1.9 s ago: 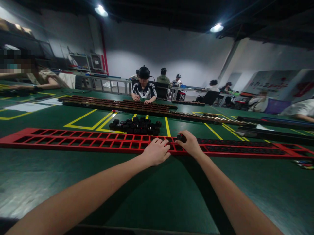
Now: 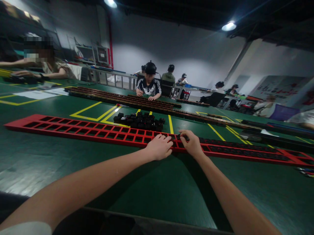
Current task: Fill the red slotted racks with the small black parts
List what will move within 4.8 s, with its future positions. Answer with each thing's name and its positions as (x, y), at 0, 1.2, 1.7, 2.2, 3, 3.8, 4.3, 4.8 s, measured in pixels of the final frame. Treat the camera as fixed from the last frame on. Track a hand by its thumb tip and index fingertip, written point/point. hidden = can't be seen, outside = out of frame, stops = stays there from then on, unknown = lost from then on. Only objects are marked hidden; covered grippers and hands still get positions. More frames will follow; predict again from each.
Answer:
small black plastic part: (182, 136) (179, 137) (175, 139) hidden hidden hidden hidden hidden
small black plastic part: hidden hidden hidden (138, 125) (153, 135) (158, 137) (167, 132) (169, 133)
left hand: (172, 150)/(170, 146) (173, 149)/(170, 146) (167, 150)/(164, 146) (140, 127)/(138, 125) (151, 138)/(155, 133) (152, 138)/(158, 134) (151, 135)/(153, 133) (142, 129)/(140, 124)
right hand: (182, 137)/(180, 135) (182, 139)/(175, 133) (174, 140)/(170, 135) (169, 139)/(166, 138) (163, 139)/(158, 131) (157, 142)/(157, 132) (166, 136)/(166, 129) (168, 136)/(167, 128)

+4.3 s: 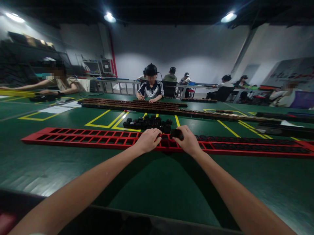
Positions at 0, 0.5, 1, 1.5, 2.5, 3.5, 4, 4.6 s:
left hand: (160, 137)/(161, 136) (150, 132)/(148, 128) (150, 133)/(150, 127) (150, 134)/(152, 128) (151, 134)/(152, 129) (151, 133)/(154, 130) (149, 133)/(150, 130) (154, 133)/(157, 129)
right hand: (175, 137)/(174, 130) (177, 137)/(175, 129) (175, 139)/(172, 131) (175, 137)/(169, 132) (183, 133)/(173, 130) (173, 138)/(168, 139) stops

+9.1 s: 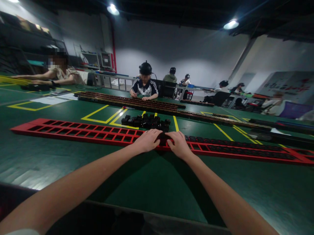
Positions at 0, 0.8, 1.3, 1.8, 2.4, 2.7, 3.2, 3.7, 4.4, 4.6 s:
small black plastic part: hidden hidden hidden hidden (144, 125) (144, 125) (154, 132) (156, 133) stops
left hand: (159, 140)/(163, 133) (159, 140)/(163, 134) (160, 140)/(164, 135) (160, 140)/(164, 137) (144, 127)/(145, 124) (142, 127)/(144, 126) (152, 130)/(157, 131) (155, 134)/(159, 130) stops

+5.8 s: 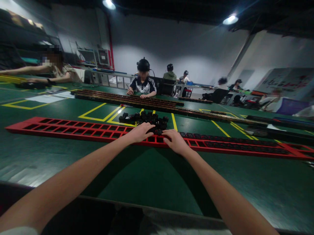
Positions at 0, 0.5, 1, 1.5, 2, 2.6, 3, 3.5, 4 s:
left hand: (153, 133)/(156, 126) (153, 131)/(155, 129) (152, 131)/(153, 128) (151, 129)/(149, 123) (151, 128)/(149, 126) (149, 128)/(148, 121) (148, 129)/(148, 125) (149, 129)/(151, 125) (146, 129)/(145, 124)

